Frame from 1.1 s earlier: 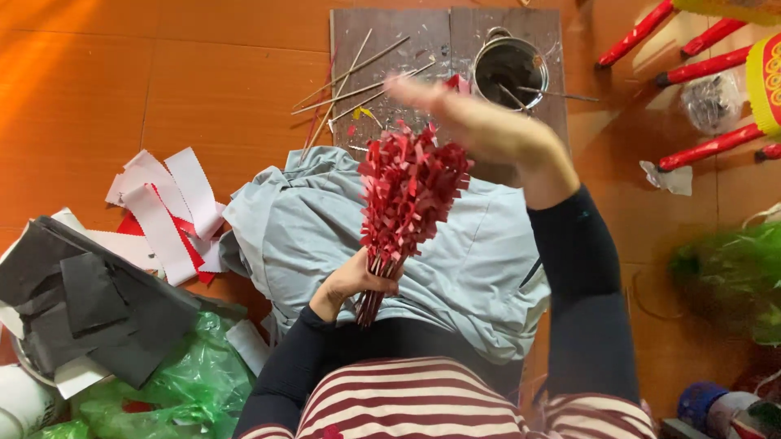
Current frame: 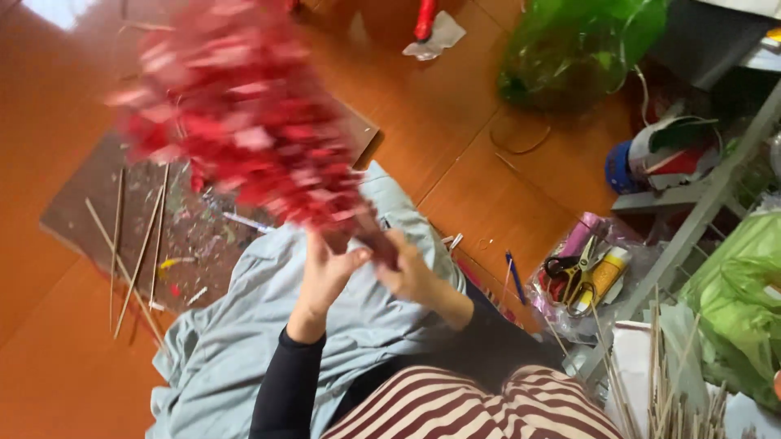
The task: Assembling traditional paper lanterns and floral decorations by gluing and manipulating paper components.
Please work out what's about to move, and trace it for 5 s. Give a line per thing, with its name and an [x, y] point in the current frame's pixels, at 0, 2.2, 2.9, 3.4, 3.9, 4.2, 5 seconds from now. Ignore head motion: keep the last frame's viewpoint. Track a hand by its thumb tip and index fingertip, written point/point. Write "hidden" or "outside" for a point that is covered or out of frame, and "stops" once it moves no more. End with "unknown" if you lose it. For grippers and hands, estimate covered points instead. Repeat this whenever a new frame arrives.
bundle of red fringed paper sticks: [254, 128] [480, 50] stops
bowl of red and pink paper strips: hidden [762, 297] [650, 80] [421, 41] [376, 70] stops
bunch of bare bamboo sticks: [137, 250] [137, 250] [137, 250] [137, 250] [137, 250] [186, 171] [134, 191]
left hand: [368, 242]/[332, 191] [275, 207]/[275, 209] [270, 231]/[271, 231] [409, 285]/[406, 285] [227, 237]/[207, 234] [219, 209]/[175, 215] [211, 224]/[209, 216]
right hand: [379, 256]/[380, 241] [751, 281]/[754, 291] [568, 124]/[574, 122] [408, 85]/[412, 76] [381, 99]/[390, 100] [337, 114]/[336, 115] [343, 143]/[338, 148]

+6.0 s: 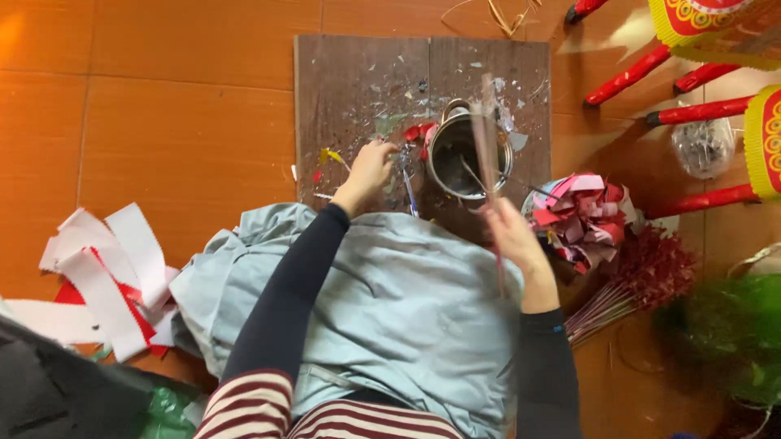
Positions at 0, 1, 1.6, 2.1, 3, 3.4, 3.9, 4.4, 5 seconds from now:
bunch of bare bamboo sticks: [491, 177] [530, 217] [520, 190] stops
red fringed paper strip: [419, 134] [390, 149] [317, 261] [341, 310] [297, 304] [285, 318] [311, 344] [279, 323] [318, 292]
single bamboo stick: hidden hidden [466, 210] [363, 237] [316, 311] [319, 322] [332, 329] [342, 340] [336, 331]
left hand: [393, 158]/[396, 147] [365, 160]/[367, 154] [294, 260]/[292, 256] [338, 319]/[333, 303] [247, 297]/[236, 294] [249, 311]/[223, 313] [270, 325]/[270, 321] [262, 329]/[264, 316] [268, 303]/[269, 290]
right hand: [488, 210]/[484, 211] [498, 203]/[498, 193] [487, 272]/[483, 248] [350, 304]/[353, 297] [377, 332]/[368, 320] [381, 334]/[370, 324] [385, 338]/[377, 328] [374, 333]/[371, 330] [372, 343]/[365, 335]

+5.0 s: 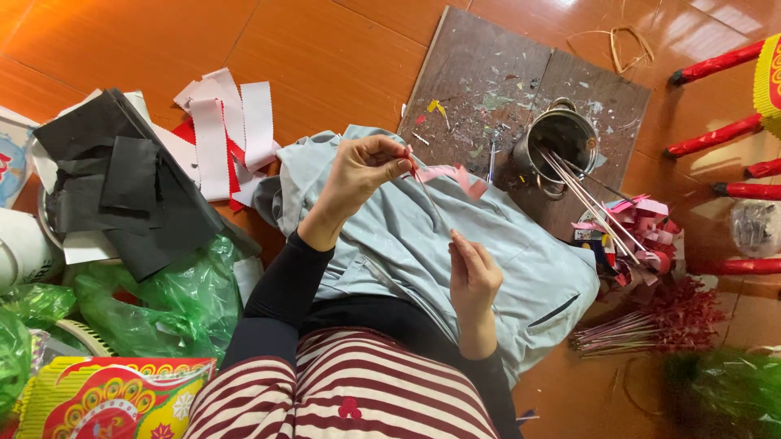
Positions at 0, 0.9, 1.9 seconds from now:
red fringed paper strip: [444, 176] [415, 192] [439, 171]
single bamboo stick: [439, 216] [440, 203] [445, 191]
left hand: [406, 164]/[409, 156] [424, 180]/[431, 174] [447, 208]/[448, 201]

